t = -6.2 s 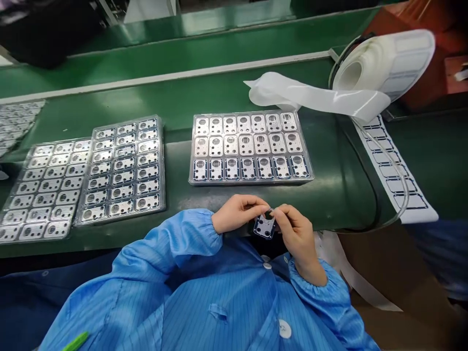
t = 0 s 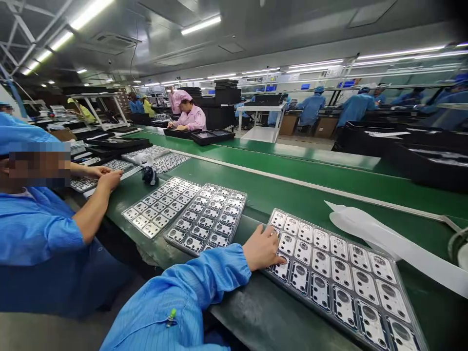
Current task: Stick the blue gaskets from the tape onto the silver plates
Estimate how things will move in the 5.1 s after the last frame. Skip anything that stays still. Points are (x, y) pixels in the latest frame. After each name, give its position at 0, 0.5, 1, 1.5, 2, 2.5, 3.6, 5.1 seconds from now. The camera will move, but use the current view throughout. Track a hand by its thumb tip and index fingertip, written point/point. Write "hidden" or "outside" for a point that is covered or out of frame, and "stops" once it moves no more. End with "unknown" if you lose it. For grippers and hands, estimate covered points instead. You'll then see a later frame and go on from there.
left hand: (288, 265)/(276, 242) (313, 288)/(307, 264) outside outside outside outside outside outside

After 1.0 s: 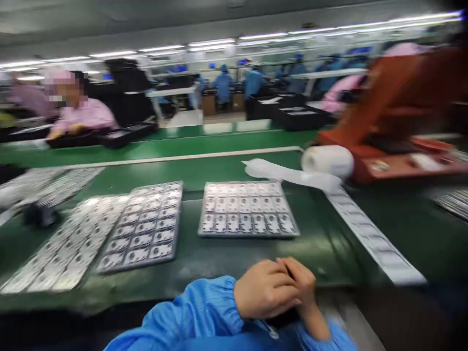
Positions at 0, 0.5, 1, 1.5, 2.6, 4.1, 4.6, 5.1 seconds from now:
white tape strip with blue gaskets: (371, 237) (371, 237) (371, 237) hidden (402, 275) (424, 276) (412, 274) (411, 275)
left hand: (305, 306)/(299, 294) (325, 339)/(338, 349) outside outside (361, 349)/(353, 312) outside outside outside
right hand: (280, 263)/(278, 275) (372, 313)/(373, 316) unknown

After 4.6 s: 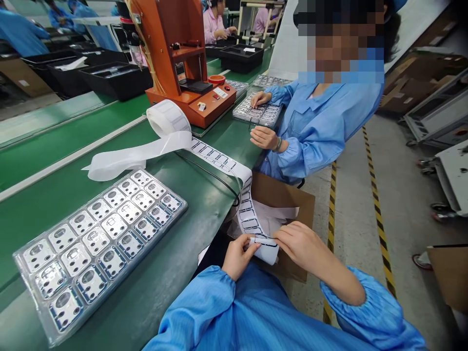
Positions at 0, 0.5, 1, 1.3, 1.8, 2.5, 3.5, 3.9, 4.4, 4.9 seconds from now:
silver plate with holes: (75, 259) (75, 259) (75, 259) (75, 259) (75, 259) (74, 266) (161, 267) (162, 263) (165, 262) (166, 261)
blue U-shaped gasket: (265, 242) (268, 242) (268, 231) (235, 233) (230, 234) (227, 229) (177, 253) (175, 259) (182, 245) (187, 244)
white tape strip with blue gaskets: (245, 176) (245, 178) (243, 177) (226, 166) stops
left hand: (260, 243)/(259, 241) (264, 246)/(257, 250) (250, 260)/(249, 242) (251, 303)/(248, 271) (86, 266)/(72, 252) (76, 264)/(63, 255) (160, 265)/(166, 256) (158, 263)/(165, 253) (162, 261)/(167, 253) (163, 261)/(168, 252)
right hand: (274, 237)/(275, 241) (276, 241)/(278, 247) (278, 233)/(275, 235) (242, 236)/(241, 233) (234, 239)/(237, 231) (232, 233)/(234, 228) (181, 256)/(185, 253) (180, 262)/(183, 259) (183, 256)/(190, 251) (189, 250)/(194, 246)

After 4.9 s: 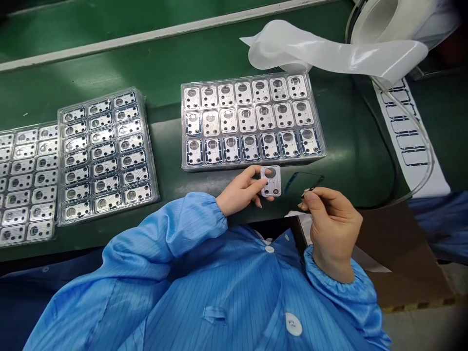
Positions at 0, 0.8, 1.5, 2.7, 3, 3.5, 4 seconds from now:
silver plate with holes: (271, 181) (271, 182) (270, 183) (270, 195) stops
blue U-shaped gasket: (303, 186) (276, 186) (295, 181) stops
left hand: (275, 179)/(270, 174) (274, 180)/(272, 175) (271, 183)/(271, 166) (286, 195)/(273, 198) (289, 197)/(273, 200) (293, 198)/(273, 200) (289, 197)/(272, 199)
right hand: (305, 194)/(304, 194) (281, 194)/(280, 194) (297, 190)/(297, 191) (295, 195)/(295, 195) (294, 195)/(295, 195) (298, 199)/(292, 197) (310, 205)/(305, 196)

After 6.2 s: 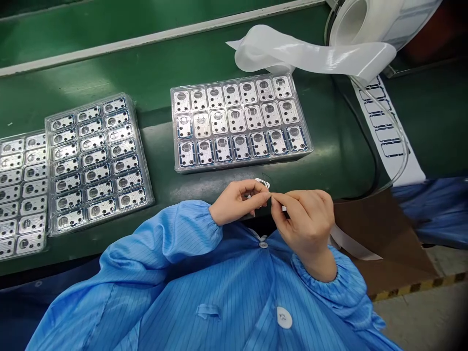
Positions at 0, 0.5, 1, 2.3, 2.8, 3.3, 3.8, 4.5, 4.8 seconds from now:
blue U-shaped gasket: (269, 191) (266, 181) (266, 178) (283, 186) (287, 189) (293, 205) (294, 216) (282, 208) (294, 199)
left hand: (278, 197)/(267, 200) (274, 192)/(262, 196) (271, 187)/(258, 193) (273, 201)/(262, 207) (270, 199)/(267, 203) (273, 203)/(269, 205) (278, 219)/(253, 213) (273, 194)/(268, 192) (260, 186)/(260, 186)
right hand: (274, 197)/(274, 198) (294, 200)/(286, 202) (287, 216)/(291, 222) (289, 197)/(289, 200) (296, 202)/(296, 204) (304, 215)/(303, 216) (303, 219)/(304, 220) (276, 219)/(280, 224) (294, 211)/(295, 213)

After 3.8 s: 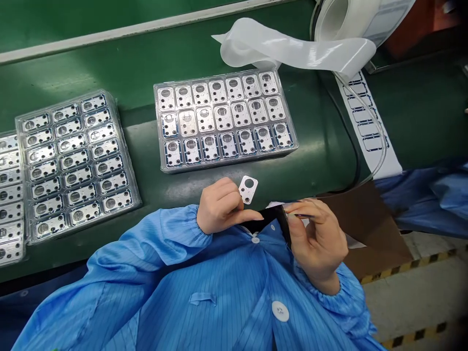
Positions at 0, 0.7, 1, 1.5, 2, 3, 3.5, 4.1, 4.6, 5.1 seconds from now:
silver plate with holes: (248, 189) (250, 185) (247, 190) (247, 190) (253, 185) (258, 186) stops
blue U-shaped gasket: (279, 213) (268, 205) (280, 196) (282, 196) (284, 195) (262, 190) stops
left hand: (263, 217)/(240, 212) (259, 193)/(255, 190) (247, 184)/(248, 185) (251, 203)/(249, 175) (258, 189)/(256, 185) (259, 187)/(262, 187) stops
right hand: (288, 215)/(288, 217) (263, 216)/(267, 221) (281, 207)/(281, 210) (305, 210)/(302, 209) (283, 203)/(285, 203) (266, 197)/(268, 195) stops

